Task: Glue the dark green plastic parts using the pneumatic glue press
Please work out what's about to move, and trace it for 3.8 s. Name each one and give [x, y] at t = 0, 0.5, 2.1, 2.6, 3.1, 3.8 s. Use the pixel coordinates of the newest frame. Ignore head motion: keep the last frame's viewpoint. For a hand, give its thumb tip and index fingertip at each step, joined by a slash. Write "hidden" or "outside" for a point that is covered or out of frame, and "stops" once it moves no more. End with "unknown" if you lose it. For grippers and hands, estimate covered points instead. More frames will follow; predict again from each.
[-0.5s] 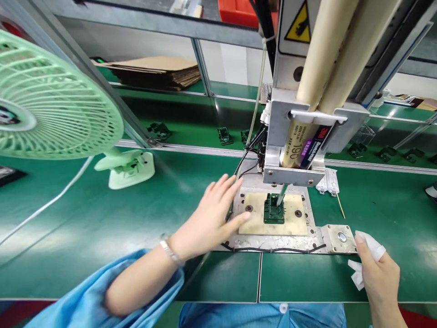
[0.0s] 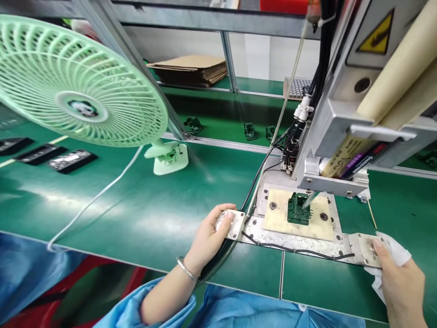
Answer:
white wiping cloth: [389, 258] [389, 257] [381, 240] [379, 242] [383, 254] [387, 258]
right hand: [372, 238]/[379, 241] [374, 240]/[379, 238] [368, 226]/[366, 227] [369, 226]/[365, 223] [372, 235]/[368, 229] [372, 239]/[375, 236]

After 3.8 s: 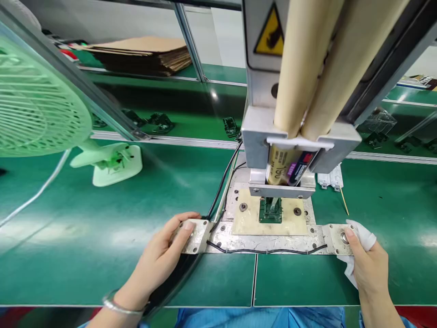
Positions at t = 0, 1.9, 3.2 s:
dark green plastic part: [270, 210] outside outside
white wiping cloth: [359, 244] outside outside
left hand: [194, 224]/[198, 218] outside/[263, 315] outside
right hand: [345, 229]/[349, 224] outside outside

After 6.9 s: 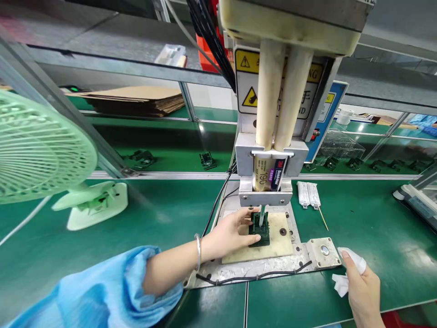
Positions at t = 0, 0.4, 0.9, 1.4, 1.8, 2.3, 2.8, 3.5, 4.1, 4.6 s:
white wiping cloth: [350, 268] [348, 266] [338, 253] stops
left hand: [261, 238]/[262, 212] [218, 236]/[214, 211] [192, 251]/[194, 242] [190, 250]/[195, 247] [191, 251]/[195, 250] stops
right hand: [340, 250]/[340, 253] [336, 246]/[339, 249] [324, 240]/[330, 239] [324, 240]/[330, 238] [324, 240]/[330, 238] [324, 241]/[330, 238] [324, 240]/[330, 238] [324, 240]/[329, 236] [323, 240]/[327, 235] [325, 241]/[331, 236]

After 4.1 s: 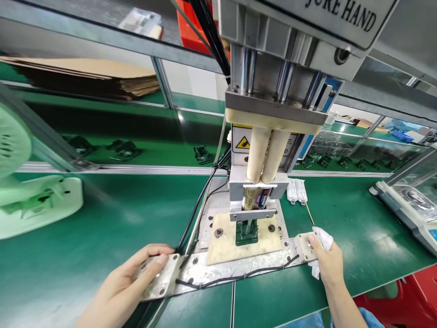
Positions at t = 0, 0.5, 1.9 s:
dark green plastic part: [247, 231] [247, 231] [241, 321]
white wiping cloth: [322, 246] [324, 247] [337, 252]
left hand: [167, 254]/[173, 255] [170, 254]/[172, 256] outside/[252, 273]
right hand: [310, 235]/[313, 230] [311, 236]/[316, 231] [319, 246]/[326, 242]

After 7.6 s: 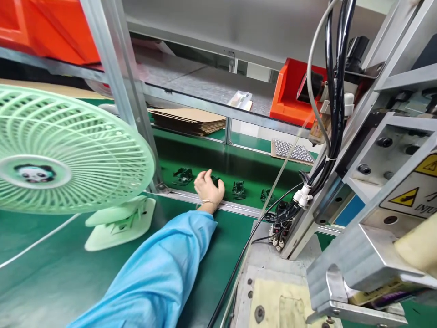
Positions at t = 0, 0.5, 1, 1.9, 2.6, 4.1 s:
dark green plastic part: [214, 182] [210, 196] [230, 225] [303, 327] [299, 319] [299, 319]
left hand: [222, 179]/[212, 171] [216, 199]/[209, 205] unknown

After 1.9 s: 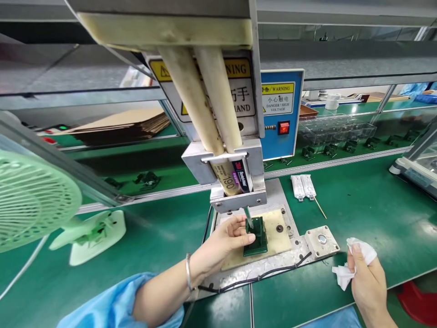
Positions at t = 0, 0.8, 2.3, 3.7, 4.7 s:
white wiping cloth: [357, 258] [338, 238] [339, 241] [347, 242] [345, 242]
left hand: [256, 236]/[254, 220] [188, 262]/[191, 256] [188, 264]/[191, 262] stops
right hand: [352, 245]/[349, 254] [325, 227]/[329, 222] [323, 230]/[329, 227] [335, 228]/[338, 227] [335, 228]/[336, 227]

